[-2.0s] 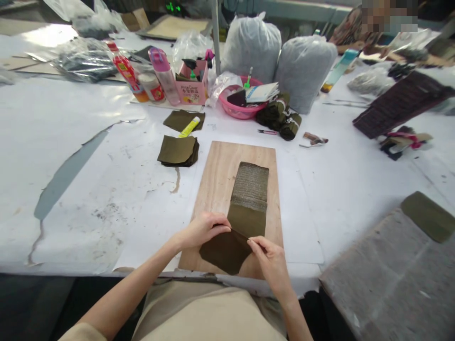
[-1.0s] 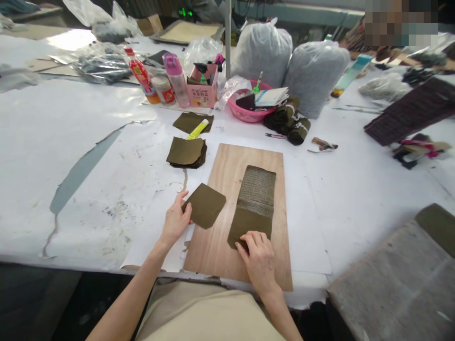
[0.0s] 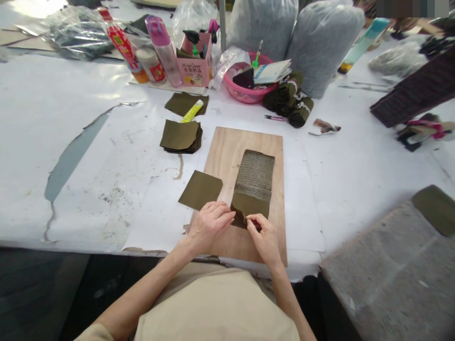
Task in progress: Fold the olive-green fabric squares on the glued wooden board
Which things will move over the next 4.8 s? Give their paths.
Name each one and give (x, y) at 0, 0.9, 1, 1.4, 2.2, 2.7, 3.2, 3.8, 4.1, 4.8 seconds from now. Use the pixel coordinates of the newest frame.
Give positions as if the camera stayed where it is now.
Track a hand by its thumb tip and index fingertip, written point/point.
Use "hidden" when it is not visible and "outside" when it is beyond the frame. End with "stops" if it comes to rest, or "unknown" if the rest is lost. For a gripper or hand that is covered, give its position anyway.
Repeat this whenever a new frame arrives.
olive-green fabric square: (249, 211) (250, 212) (250, 212) (250, 211) (317, 236) (248, 235) (244, 242) stops
left hand: (232, 218)/(236, 216) (230, 216)/(241, 210) (232, 217)/(242, 213) (238, 220)/(235, 220) (238, 213)/(242, 203) (238, 227)/(237, 224) (230, 247)/(237, 226) (243, 225)/(251, 217) stops
right hand: (250, 220)/(246, 221) (252, 222)/(248, 226) (252, 223)/(248, 227) (252, 224)/(249, 227) (330, 241)/(324, 233) (231, 248)/(229, 246) (256, 226)/(257, 225) (256, 228)/(255, 226) (257, 229)/(254, 226) (257, 229)/(253, 223)

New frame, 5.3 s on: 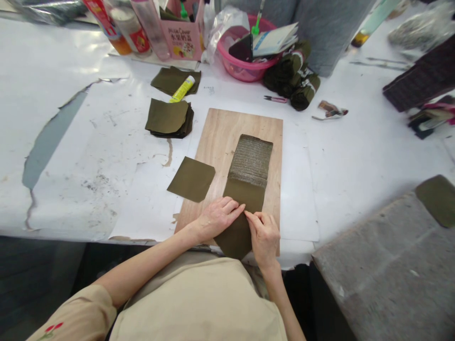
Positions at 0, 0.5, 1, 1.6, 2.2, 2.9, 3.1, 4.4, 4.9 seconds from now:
left hand: (235, 214)/(244, 206) (234, 213)/(243, 206) (234, 213)/(243, 205) (231, 210)/(238, 202) (234, 215)/(243, 208) (236, 217)/(246, 212) (237, 218)/(247, 214) (243, 223)/(252, 219) (242, 225)/(254, 222)
right hand: (251, 218)/(245, 213) (251, 218)/(245, 211) (250, 219)/(245, 211) (251, 219)/(245, 211) (251, 221)/(247, 214) (256, 225)/(251, 218) (257, 226)/(251, 219) (261, 232)/(256, 223) (262, 234)/(257, 225)

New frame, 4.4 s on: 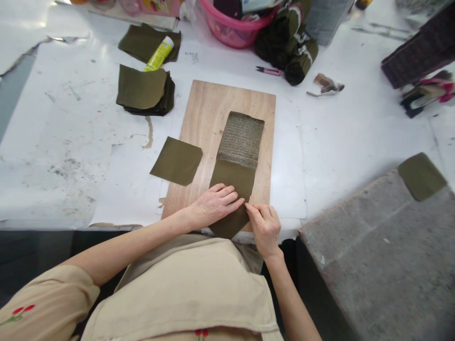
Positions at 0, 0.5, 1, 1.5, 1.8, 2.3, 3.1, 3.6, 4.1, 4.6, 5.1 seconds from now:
olive-green fabric square: (230, 218) (231, 218) (232, 220) (232, 222) (232, 223) (231, 222) (227, 213) (225, 213) (230, 220) (189, 160) (182, 161)
left hand: (233, 204)/(242, 200) (232, 206)/(244, 203) (235, 208)/(245, 205) (236, 208)/(247, 207) (236, 210)/(249, 208) (237, 212)/(252, 211) (221, 193)/(226, 185) (220, 193)/(220, 188) (230, 201)/(228, 200) (162, 156)/(168, 154) (159, 158)/(161, 150)
right hand: (251, 212)/(246, 204) (252, 214)/(247, 206) (255, 216)/(249, 209) (256, 218)/(251, 210) (258, 219)/(252, 211) (262, 225)/(254, 214) (266, 224)/(258, 217) (237, 198)/(244, 202) (236, 204)/(235, 204) (243, 194)/(244, 190) (240, 195)/(241, 189)

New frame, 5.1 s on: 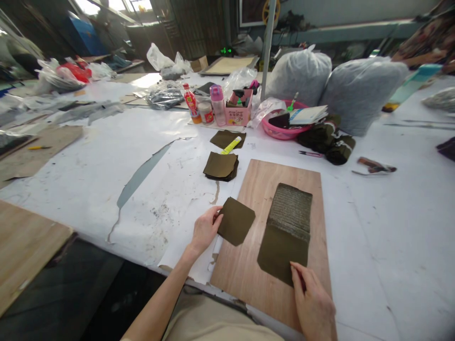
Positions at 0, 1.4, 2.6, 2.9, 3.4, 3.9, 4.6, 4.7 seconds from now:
olive-green fabric square: (282, 253) (280, 241) (272, 284) (271, 288) stops
left hand: (220, 215)/(222, 209) (268, 242)/(279, 230) (271, 258)/(275, 250) (269, 260)/(284, 257) (272, 263)/(280, 257) (271, 260)/(280, 253) (268, 260)/(279, 252) (267, 259)/(279, 252)
right hand: (294, 273)/(292, 265) (290, 248)/(284, 247) (292, 275)/(292, 275) (291, 274)/(287, 269) (290, 276)/(287, 265) (292, 276)/(285, 265) stops

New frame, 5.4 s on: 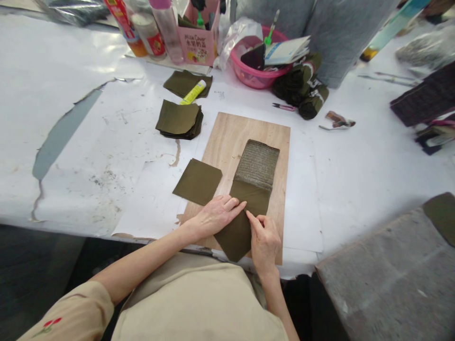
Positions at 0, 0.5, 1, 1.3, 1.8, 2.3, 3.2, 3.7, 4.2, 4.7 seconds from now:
olive-green fabric square: (235, 235) (235, 234) (236, 234) (236, 234) (236, 236) (237, 237) (240, 238) stops
left hand: (232, 212)/(244, 204) (229, 210)/(241, 201) (232, 212)/(243, 203) (233, 214)/(244, 208) (234, 215)/(245, 209) (238, 216)/(248, 214) (244, 222)/(253, 219) (246, 225)/(255, 223) (248, 228)/(257, 226) (247, 230)/(259, 230)
right hand: (254, 222)/(248, 212) (254, 222)/(248, 212) (254, 221)/(248, 212) (254, 222)/(249, 215) (257, 226)/(253, 218) (259, 228)/(254, 219) (264, 235)/(259, 226) (264, 236)/(258, 227) (266, 239)/(261, 232) (268, 241)/(262, 231)

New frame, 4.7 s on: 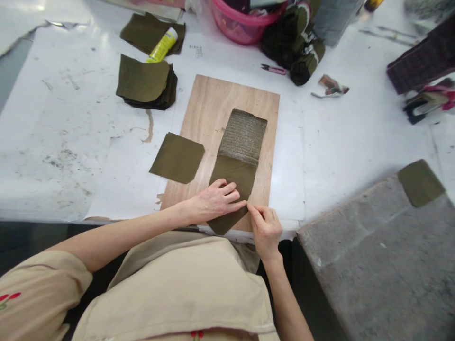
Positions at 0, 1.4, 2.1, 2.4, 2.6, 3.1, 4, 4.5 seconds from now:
olive-green fabric square: (227, 216) (223, 208) (221, 209) (228, 218) (223, 206) (186, 159) (181, 159) (180, 157)
left hand: (232, 204)/(245, 203) (218, 186)/(222, 180) (218, 187)/(222, 181) (229, 198)/(225, 197) (218, 190)/(214, 192) (159, 150)/(165, 146) (154, 148)/(157, 142) (166, 166)/(177, 160)
right hand: (254, 213)/(248, 205) (260, 217)/(253, 209) (237, 198)/(241, 204) (237, 203)/(236, 202) (244, 195)/(244, 194) (241, 190)/(243, 188) (235, 170)/(238, 164) (236, 162)/(239, 158)

